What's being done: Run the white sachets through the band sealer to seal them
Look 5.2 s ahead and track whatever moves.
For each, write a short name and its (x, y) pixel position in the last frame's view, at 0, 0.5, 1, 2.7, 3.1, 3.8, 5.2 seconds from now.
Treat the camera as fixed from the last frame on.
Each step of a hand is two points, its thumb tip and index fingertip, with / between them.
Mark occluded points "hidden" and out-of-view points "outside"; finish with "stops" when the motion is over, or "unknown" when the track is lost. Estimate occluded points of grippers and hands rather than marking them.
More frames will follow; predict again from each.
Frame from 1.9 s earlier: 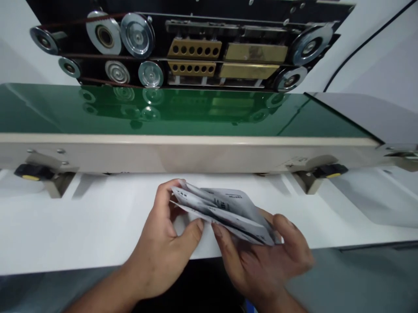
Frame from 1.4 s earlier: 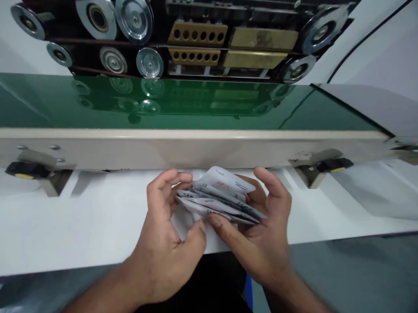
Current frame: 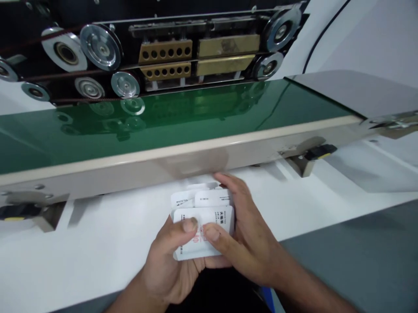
stack of white sachets: (203, 223) (184, 204) (185, 203) hidden hidden (193, 214) hidden
white sachet with red print: (203, 232) (215, 215) (213, 228) (326, 50) (292, 56) (243, 71) (243, 71)
white sachet with red print: hidden hidden hidden hidden hidden (200, 208) (340, 133)
left hand: (200, 215)/(209, 188) (189, 204)/(194, 189) (194, 205)/(186, 182) unknown
right hand: (206, 224)/(217, 176) (221, 204)/(234, 185) (231, 209)/(235, 185) (322, 45)/(323, 50) (295, 42)/(304, 36) (211, 212)/(217, 179) (307, 148)/(328, 110)

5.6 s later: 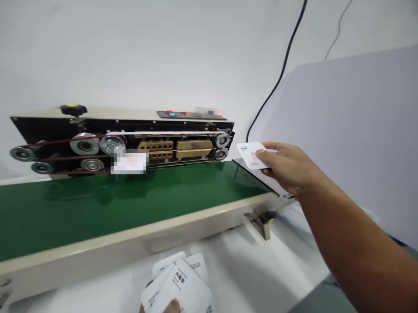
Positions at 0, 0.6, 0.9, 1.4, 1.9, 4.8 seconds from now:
stack of white sachets: hidden (174, 300) (169, 298) (158, 294) (157, 293) (176, 294)
white sachet with red print: (253, 156) (224, 154) (202, 175) stops
white sachet with red print: hidden (177, 305) (171, 303) (172, 302) (182, 291) (133, 165)
right hand: (252, 155)/(254, 147) (224, 150)/(227, 150) (196, 250)/(204, 222) (183, 298)/(186, 251) (194, 255)/(202, 239) (224, 166)/(231, 156)

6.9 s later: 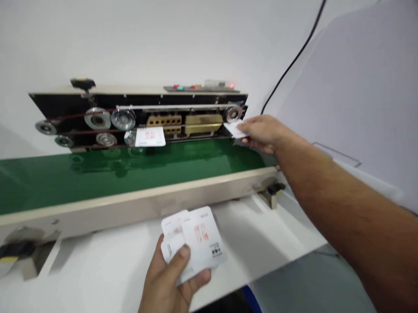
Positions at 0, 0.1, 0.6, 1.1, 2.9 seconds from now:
stack of white sachets: (186, 242) (184, 243) (172, 241) (176, 246) (185, 241)
white sachet with red print: (236, 129) (233, 130) (211, 136) stops
white sachet with red print: (204, 237) (202, 236) (203, 237) (216, 250) (235, 130)
left hand: (189, 241)/(175, 228) (184, 237)/(176, 224) (181, 237)/(177, 227) (185, 242)/(180, 230) (191, 244)/(173, 230)
right hand: (235, 125)/(236, 128) (235, 125)/(241, 119) (196, 239)/(201, 227) (211, 245)/(205, 223) (237, 123)/(244, 120)

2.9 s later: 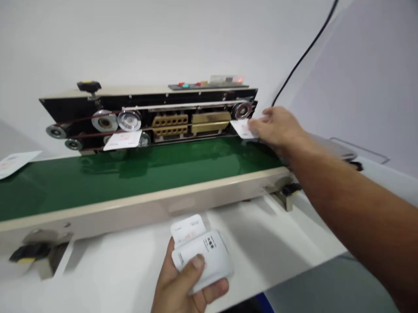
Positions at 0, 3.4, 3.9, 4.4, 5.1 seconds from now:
stack of white sachets: (195, 246) hidden hidden (201, 255) (186, 241)
white sachet with red print: (244, 129) (60, 150) (60, 150) (60, 150) hidden
white sachet with red print: (202, 259) (222, 134) (277, 122) (243, 129) (243, 129)
white sachet with red print: hidden hidden hidden (208, 261) (201, 247)
right hand: (246, 121)/(254, 118) (237, 129)/(242, 132) (278, 114)/(277, 115) (254, 117)/(265, 114) (216, 227)/(221, 213)

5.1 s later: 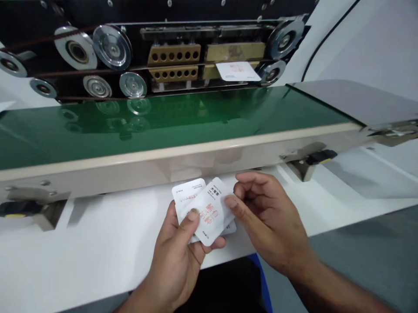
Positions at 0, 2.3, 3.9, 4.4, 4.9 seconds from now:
stack of white sachets: (193, 204) (199, 202) hidden hidden (208, 215)
white sachet with red print: (210, 211) (285, 61) stops
white sachet with red print: hidden (209, 219) (342, 112) (334, 61) (278, 69)
left hand: (194, 204)/(190, 190) (209, 215)/(192, 199) unknown
right hand: (230, 193)/(237, 178) (336, 27)/(359, 17) (333, 115)/(330, 108) (333, 63)/(345, 47) (281, 65)/(275, 70)

